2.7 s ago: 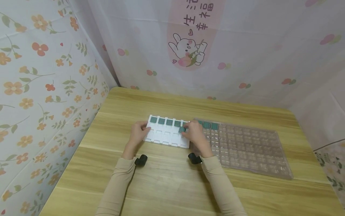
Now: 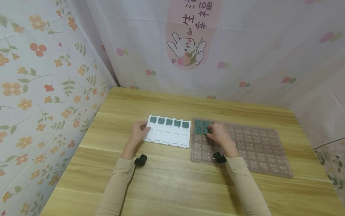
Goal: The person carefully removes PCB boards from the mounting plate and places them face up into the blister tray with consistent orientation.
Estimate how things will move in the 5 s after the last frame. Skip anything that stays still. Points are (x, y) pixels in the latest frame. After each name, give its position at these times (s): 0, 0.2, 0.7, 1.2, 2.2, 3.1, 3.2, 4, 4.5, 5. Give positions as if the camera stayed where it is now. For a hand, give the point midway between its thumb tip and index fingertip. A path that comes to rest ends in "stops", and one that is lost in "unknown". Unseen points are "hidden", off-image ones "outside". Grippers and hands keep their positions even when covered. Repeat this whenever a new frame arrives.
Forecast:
right hand: (210, 132) (210, 132) (210, 132) (210, 132) (209, 132) (203, 129) (202, 129) (195, 127) (191, 125) (188, 126)

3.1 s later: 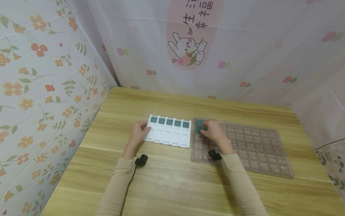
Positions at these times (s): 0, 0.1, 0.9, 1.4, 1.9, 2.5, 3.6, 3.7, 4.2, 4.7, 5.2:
green square PCB: (186, 125) (186, 125) (186, 125) (186, 125) (186, 125) (186, 124) (189, 125) (190, 126) (195, 127) (202, 128) (209, 130)
right hand: (203, 129) (203, 129) (195, 127) (191, 125) (189, 125) (188, 125) (192, 127) (193, 127) (198, 129) (205, 131) (211, 132)

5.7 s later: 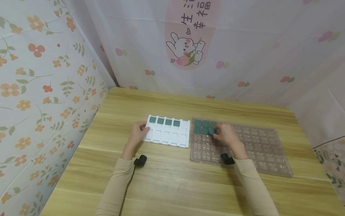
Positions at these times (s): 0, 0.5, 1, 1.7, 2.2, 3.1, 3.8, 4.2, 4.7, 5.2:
right hand: (216, 133) (218, 133) (218, 133) (218, 133) (216, 132) (205, 128) (194, 126) (190, 124) (185, 124) (181, 123)

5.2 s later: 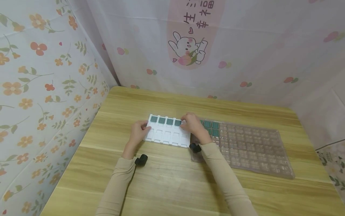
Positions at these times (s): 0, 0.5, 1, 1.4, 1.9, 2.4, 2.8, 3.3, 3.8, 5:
green square PCB: (178, 123) (178, 123) (178, 123) (178, 123) (178, 122) (180, 123) (181, 124) (185, 125) (191, 128) (199, 136)
right hand: (183, 123) (181, 123) (181, 124) (181, 124) (181, 124) (183, 124) (184, 125) (188, 126) (194, 130) (203, 138)

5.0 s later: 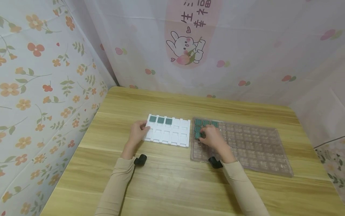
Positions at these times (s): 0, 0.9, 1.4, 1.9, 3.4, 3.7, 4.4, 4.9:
right hand: (202, 137) (201, 137) (201, 137) (199, 136) (184, 126) (181, 125) (174, 122) (172, 122)

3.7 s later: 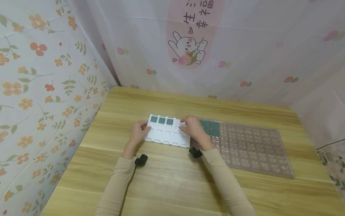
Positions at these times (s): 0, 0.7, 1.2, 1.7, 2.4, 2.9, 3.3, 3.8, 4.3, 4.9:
green square PCB: (170, 122) (170, 122) (170, 122) (170, 121) (169, 121) (170, 122) (170, 122) (172, 123) (176, 123) (179, 125)
right hand: (182, 125) (175, 122) (173, 122) (173, 122) (172, 122) (173, 122) (174, 123) (176, 124) (179, 124) (182, 126)

